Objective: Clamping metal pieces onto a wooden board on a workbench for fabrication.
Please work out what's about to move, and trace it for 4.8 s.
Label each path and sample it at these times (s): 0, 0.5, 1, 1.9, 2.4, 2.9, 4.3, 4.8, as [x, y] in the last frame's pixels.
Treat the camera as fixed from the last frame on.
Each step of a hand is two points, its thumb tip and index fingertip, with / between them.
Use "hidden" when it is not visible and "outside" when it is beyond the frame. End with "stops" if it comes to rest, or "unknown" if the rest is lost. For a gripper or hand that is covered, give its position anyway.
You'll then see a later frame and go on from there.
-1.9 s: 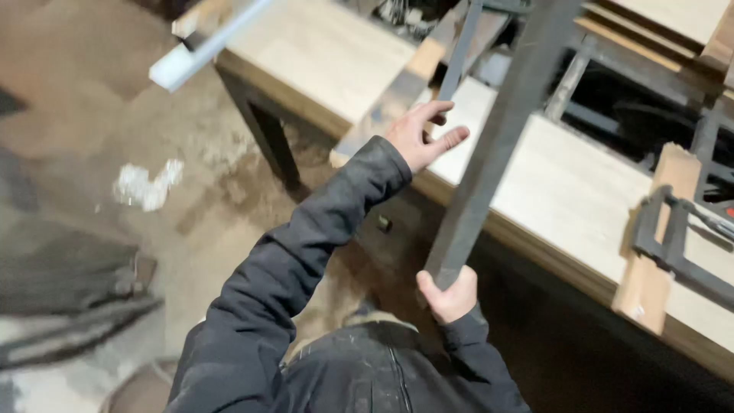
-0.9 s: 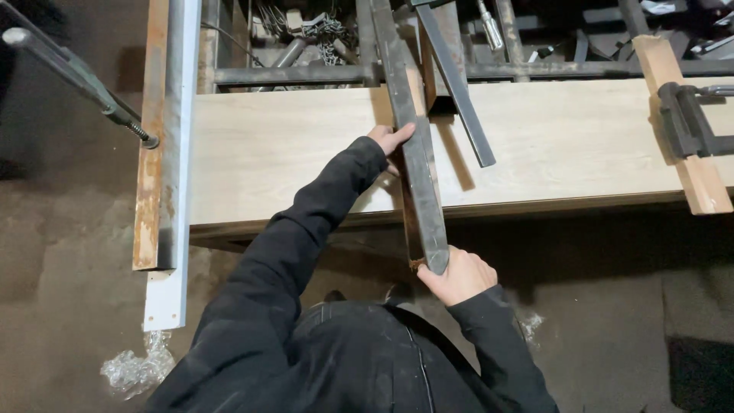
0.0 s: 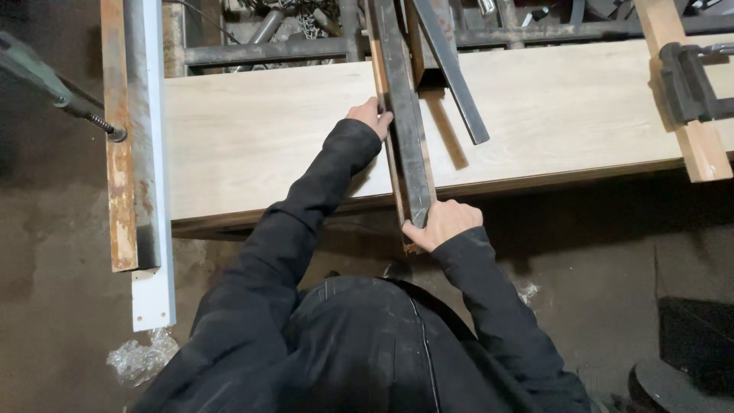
dark square steel tube: [404, 112] [399, 123] [402, 121] [405, 105] [400, 92] [394, 93] stops
green-jawed F-clamp: [442, 52] [442, 52] [442, 52] [436, 43] outside [529, 88] [427, 334] [342, 225]
left hand: [393, 110]/[377, 109] [379, 160]/[374, 113] [386, 150]/[378, 111] [408, 147]/[394, 124] [432, 174]/[408, 134] [413, 41]/[410, 26] [440, 310]/[394, 215] [383, 237]/[386, 155]
right hand: [406, 224]/[439, 227] [427, 214]/[437, 213] [432, 207]/[429, 208] [440, 91]/[475, 84] [448, 85]/[465, 95] [618, 175]/[647, 151] [522, 366]/[473, 330] [416, 244]/[401, 249]

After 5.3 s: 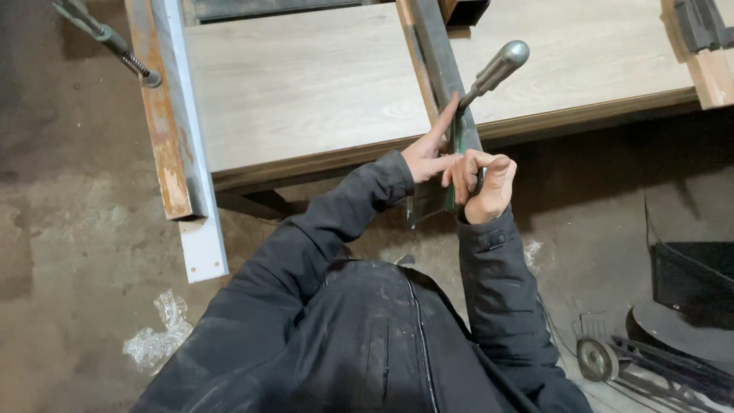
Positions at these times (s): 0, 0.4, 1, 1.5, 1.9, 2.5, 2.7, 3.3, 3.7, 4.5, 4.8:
dark square steel tube: [438, 57] [438, 57] [438, 57] [438, 57] [438, 57] [438, 57] [438, 57] [447, 43] [459, 46] [523, 26] [523, 26]
green-jawed F-clamp: [460, 138] [470, 111] [468, 101] [473, 98] [471, 88] [481, 90] [480, 102] [478, 101] [479, 104] [485, 95] [489, 92]
left hand: [460, 157]/[454, 92] [475, 131]/[467, 67] [474, 115]/[465, 59] [466, 109]/[466, 65] [474, 152]/[468, 107] [475, 141]/[472, 121] [486, 144]/[476, 126] [479, 143]/[467, 123] stops
right hand: [511, 165]/[475, 189] [526, 122]/[490, 158] [529, 94]/[493, 135] [530, 90]/[496, 131] [530, 82]/[496, 127] [521, 86]/[503, 101] outside [453, 25]/[426, 19] [475, 21]/[445, 2] [526, 37]/outside [528, 37]/outside

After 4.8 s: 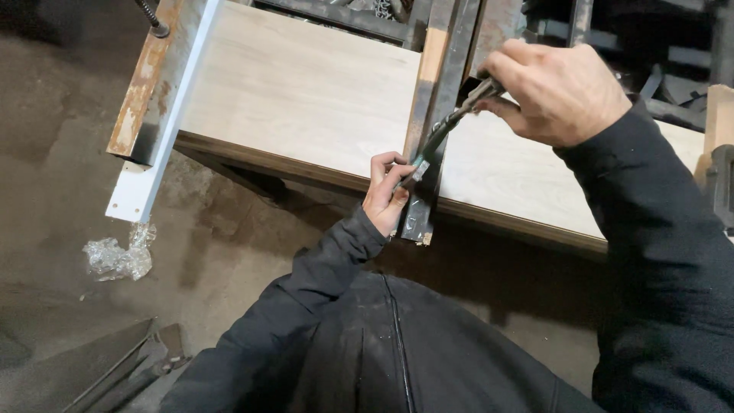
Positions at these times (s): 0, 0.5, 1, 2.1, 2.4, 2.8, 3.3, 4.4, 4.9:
green-jawed F-clamp: [431, 146] [433, 136] [432, 133] [438, 135] [436, 135] [433, 136] [429, 138] [444, 134] [442, 136]
left hand: [409, 189]/[414, 169] [416, 173]/[427, 157] [417, 175]/[430, 157] [425, 178]/[433, 158] [421, 178]/[432, 158] [422, 186]/[430, 162] [419, 185]/[429, 161] [413, 179]/[419, 163] [413, 175]/[418, 160]
right hand: [475, 107]/[506, 71] [468, 98]/[486, 73] [485, 82]/[489, 60] [488, 87]/[503, 63] [471, 89]/[520, 81] [472, 103]/[494, 72] [466, 111]/[485, 65] [466, 85]/[497, 46] [452, 85]/[483, 48]

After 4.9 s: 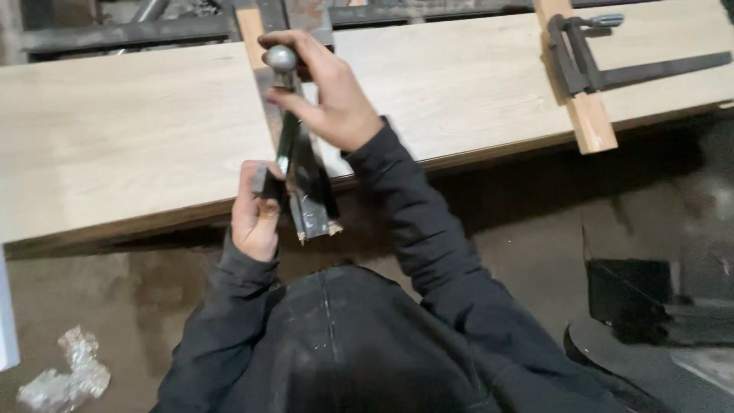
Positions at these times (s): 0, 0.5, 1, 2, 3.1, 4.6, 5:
green-jawed F-clamp: [286, 143] [290, 144] [286, 147] [297, 145] [297, 142] [295, 151] [298, 153]
left hand: [272, 197]/[279, 175] [275, 194]/[288, 173] [290, 199]/[298, 178] [298, 200]/[306, 179] [300, 203]/[308, 181] [307, 202]/[307, 182] [313, 214]/[314, 185]
right hand: [269, 89]/[277, 41] [282, 90]/[306, 62] [288, 88]/[301, 84] [292, 98]/[315, 100] [299, 97]/[321, 95] [284, 70]/[299, 88] [297, 66]/[308, 93]

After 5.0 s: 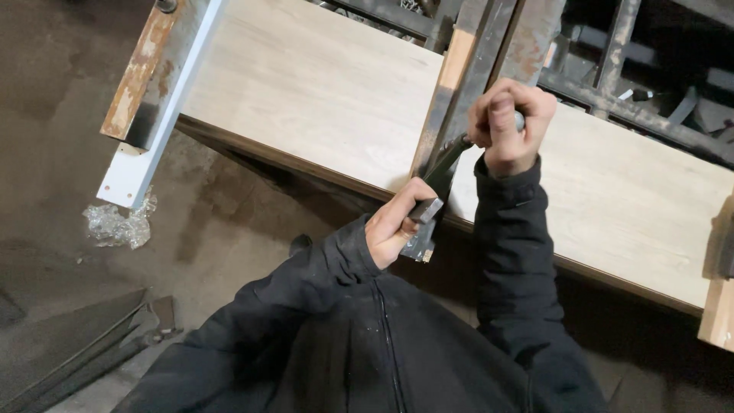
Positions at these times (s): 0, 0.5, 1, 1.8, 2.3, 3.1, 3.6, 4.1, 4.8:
green-jawed F-clamp: [442, 170] [444, 177] [444, 176] [461, 182] [459, 178] [466, 170] [424, 137] [279, 70] [279, 70]
left hand: [416, 228]/[435, 205] [422, 231]/[438, 210] [426, 235]/[437, 215] [430, 235]/[444, 214] [437, 235]/[447, 219] [439, 238]/[451, 218] [406, 205]/[416, 182] [528, 351]/[531, 347] outside
right hand: [505, 97]/[487, 121] [493, 130]/[502, 145] [491, 111]/[494, 130] [497, 131]/[499, 143] [542, 106]/[521, 119] [529, 106]/[512, 128] [499, 209]/[526, 188] [537, 401]/[535, 399] outside

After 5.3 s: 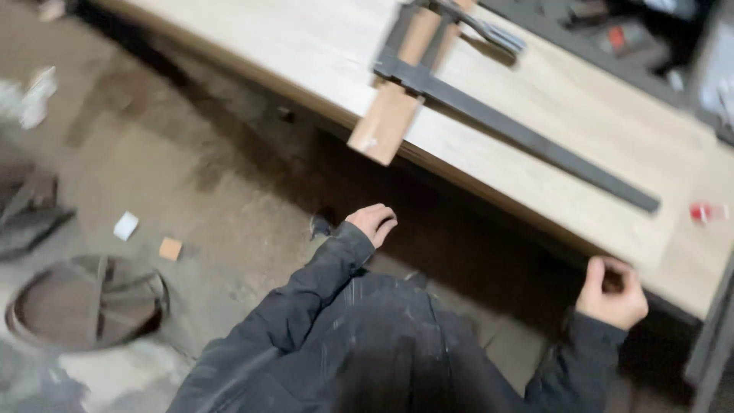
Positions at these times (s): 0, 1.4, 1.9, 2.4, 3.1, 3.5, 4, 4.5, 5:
left hand: [394, 223]/[392, 219] [202, 36]/[188, 6] [235, 45]/[235, 40] [203, 62]/[207, 49] [225, 45]/[202, 38] [231, 41]/[213, 28] [217, 28]/[204, 21] [217, 30]/[202, 27] [177, 8]/outside
right hand: [593, 260]/[597, 264] outside [332, 112]/[350, 100] [524, 281]/[545, 282] [325, 94]/[341, 72] outside outside outside outside

